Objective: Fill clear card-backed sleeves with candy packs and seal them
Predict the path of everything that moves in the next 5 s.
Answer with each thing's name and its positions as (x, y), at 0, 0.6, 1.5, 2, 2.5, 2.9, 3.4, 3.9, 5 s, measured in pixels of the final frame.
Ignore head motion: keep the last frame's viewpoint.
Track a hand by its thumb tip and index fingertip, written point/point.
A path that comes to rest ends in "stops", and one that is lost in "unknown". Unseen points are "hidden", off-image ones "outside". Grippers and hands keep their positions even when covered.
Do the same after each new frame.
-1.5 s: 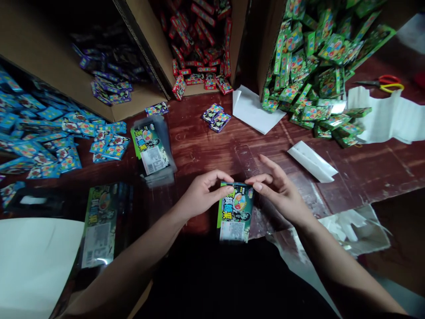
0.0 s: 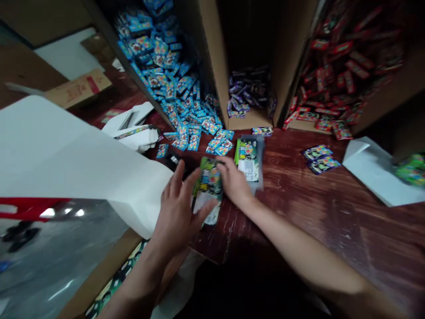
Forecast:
clear sleeve with green printed card: (209, 190) (197, 191) stops
clear sleeve with green printed card: (248, 159) (261, 179) (313, 238) (298, 210) (307, 210) (310, 209) stops
blue candy pack: hidden hidden hidden hidden hidden (214, 132) (264, 153) (354, 217) (341, 199)
purple candy pack: (262, 131) (262, 131) (262, 131) (262, 131) (262, 131) (253, 127) (324, 172) (354, 225) (349, 210)
right hand: (219, 167)/(215, 159) (284, 221)/(273, 207) (356, 235)/(345, 230) (317, 210)/(307, 205) (321, 202)/(318, 205) (267, 130)/(258, 124) (318, 169)/(327, 162) (387, 247)/(368, 217) outside

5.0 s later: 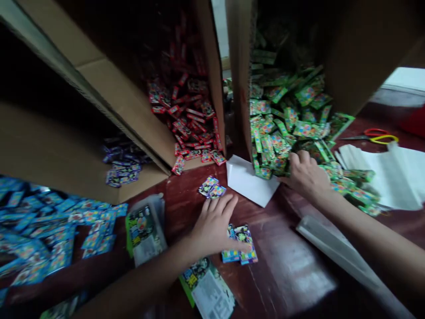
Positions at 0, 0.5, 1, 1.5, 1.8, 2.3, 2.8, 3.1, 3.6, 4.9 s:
clear sleeve with green printed card: (207, 288) (207, 288) (207, 288) (208, 286) outside outside outside (205, 317) (209, 316) (229, 311)
blue candy pack: (230, 247) (230, 247) (230, 247) (230, 247) (230, 247) (228, 271) (237, 315) outside (245, 310) hidden
purple candy pack: (246, 245) (246, 245) (246, 245) (246, 245) (245, 246) (245, 264) (247, 275) (249, 283) (251, 297) hidden
green candy pack: hidden (290, 239) (305, 254) (290, 254) (287, 259) (281, 267) (276, 293) (280, 291) hidden (268, 295)
red candy pack: hidden (217, 156) (272, 245) (271, 250) hidden hidden hidden hidden (261, 297) hidden
left hand: (243, 236)/(235, 195) (224, 164)/(216, 149) (279, 268)/(281, 231) (185, 310)/(225, 282) outside/(237, 308) outside/(195, 286) outside/(214, 281) outside/(221, 279) outside/(223, 279) outside/(240, 277)
right hand: (280, 171)/(287, 157) (306, 228)/(297, 226) (299, 269)/(303, 239) (300, 280)/(286, 231) (250, 286)/(235, 234) (239, 296)/(224, 262) outside/(222, 279) outside/(225, 276) outside/(235, 277) outside/(263, 278)

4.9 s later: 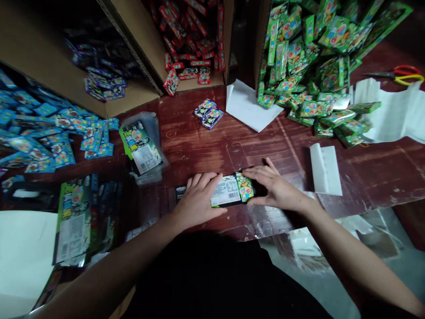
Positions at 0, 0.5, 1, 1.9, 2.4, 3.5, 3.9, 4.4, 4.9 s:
clear sleeve with green printed card: (212, 192) (211, 188) (222, 206) (224, 209) (220, 205) stops
green candy pack: (245, 186) (235, 175) hidden hidden hidden hidden hidden hidden hidden
curled white sticker sheet: (326, 169) (326, 169) (326, 169) (326, 169) (326, 169) (262, 166) (265, 169) (271, 159) (278, 175)
left hand: (223, 210)/(225, 176) (226, 201)/(215, 168) (216, 187)/(214, 171) (218, 174)/(218, 175) (220, 174)/(219, 172) (273, 151)/(267, 131) (268, 143)/(260, 145) (271, 135)/(263, 139) (277, 175)/(284, 172)
right hand: (251, 206)/(243, 176) (242, 199)/(242, 160) (236, 181)/(233, 173) (233, 175)/(235, 176) (241, 179)/(238, 172) (295, 156)/(298, 150) (298, 152)/(293, 153) (306, 148)/(300, 159) (300, 154)/(301, 163)

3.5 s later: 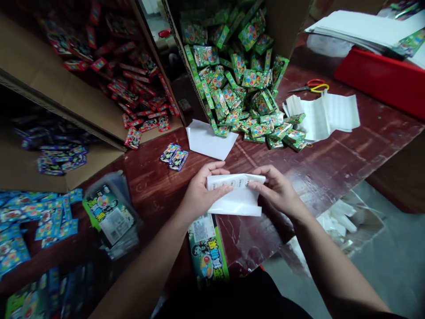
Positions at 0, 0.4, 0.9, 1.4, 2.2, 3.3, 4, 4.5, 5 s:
curled white sticker sheet: (235, 195) (239, 197) (243, 184) (256, 194) (253, 193) (236, 177) (236, 187) (234, 192) (237, 191)
left hand: (233, 187)/(225, 168) (227, 181)/(223, 181) (228, 172)/(225, 174) (250, 200)/(255, 195) (238, 172)/(235, 168) (212, 161)/(215, 157) (218, 181)/(210, 167) (221, 176)/(221, 168) (215, 170)/(216, 180)
right hand: (252, 185)/(255, 177) (253, 182)/(253, 180) (262, 172)/(262, 180) (264, 173)/(269, 180) (275, 180)/(273, 181) (255, 178)/(256, 180) (255, 176)/(256, 177) (256, 181)/(255, 182) (253, 179)/(252, 179)

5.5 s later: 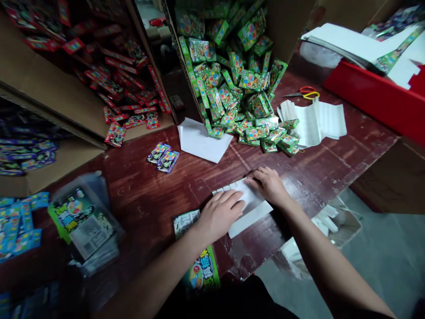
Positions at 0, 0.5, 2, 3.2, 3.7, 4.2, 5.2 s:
clear sleeve with green printed card: (197, 252) (197, 252) (187, 307) (193, 303) (192, 298) outside outside
curled white sticker sheet: (244, 206) (247, 203) (247, 215) stops
left hand: (241, 213)/(246, 207) (252, 224)/(246, 206) (170, 283)/(171, 268) (167, 284)/(171, 269) (170, 262)/(169, 239) (158, 290)/(163, 281) (163, 289)/(170, 281)
right hand: (246, 181)/(247, 180) (244, 183)/(242, 181) (184, 265)/(149, 268) (190, 269)/(193, 228) (200, 261)/(216, 218) (175, 286)/(186, 225) (175, 282)/(173, 268)

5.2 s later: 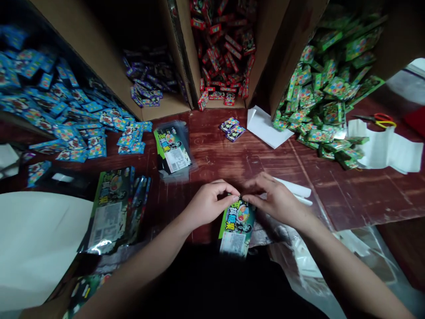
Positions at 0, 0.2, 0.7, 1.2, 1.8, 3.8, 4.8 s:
clear sleeve with green printed card: (237, 227) (235, 232) (106, 214) (76, 222) stops
clear sleeve with green printed card: (173, 149) (173, 149) (173, 149) (185, 171) (214, 200) (225, 184) (225, 184)
blue candy pack: hidden hidden hidden hidden hidden (188, 124) (243, 144)
purple candy pack: (235, 133) (235, 133) (235, 133) (235, 133) (235, 133) (248, 143) (256, 149)
left hand: (237, 198)/(239, 197) (233, 202)/(236, 200) (84, 220)/(69, 204) (162, 179)/(172, 175) (220, 189)/(224, 193) (209, 125)/(204, 124) (239, 154)/(245, 134)
right hand: (245, 197)/(244, 190) (243, 204)/(237, 199) (96, 168)/(104, 169) (207, 202)/(192, 195) (223, 179)/(221, 168) (251, 135)/(245, 145) (260, 160)/(253, 134)

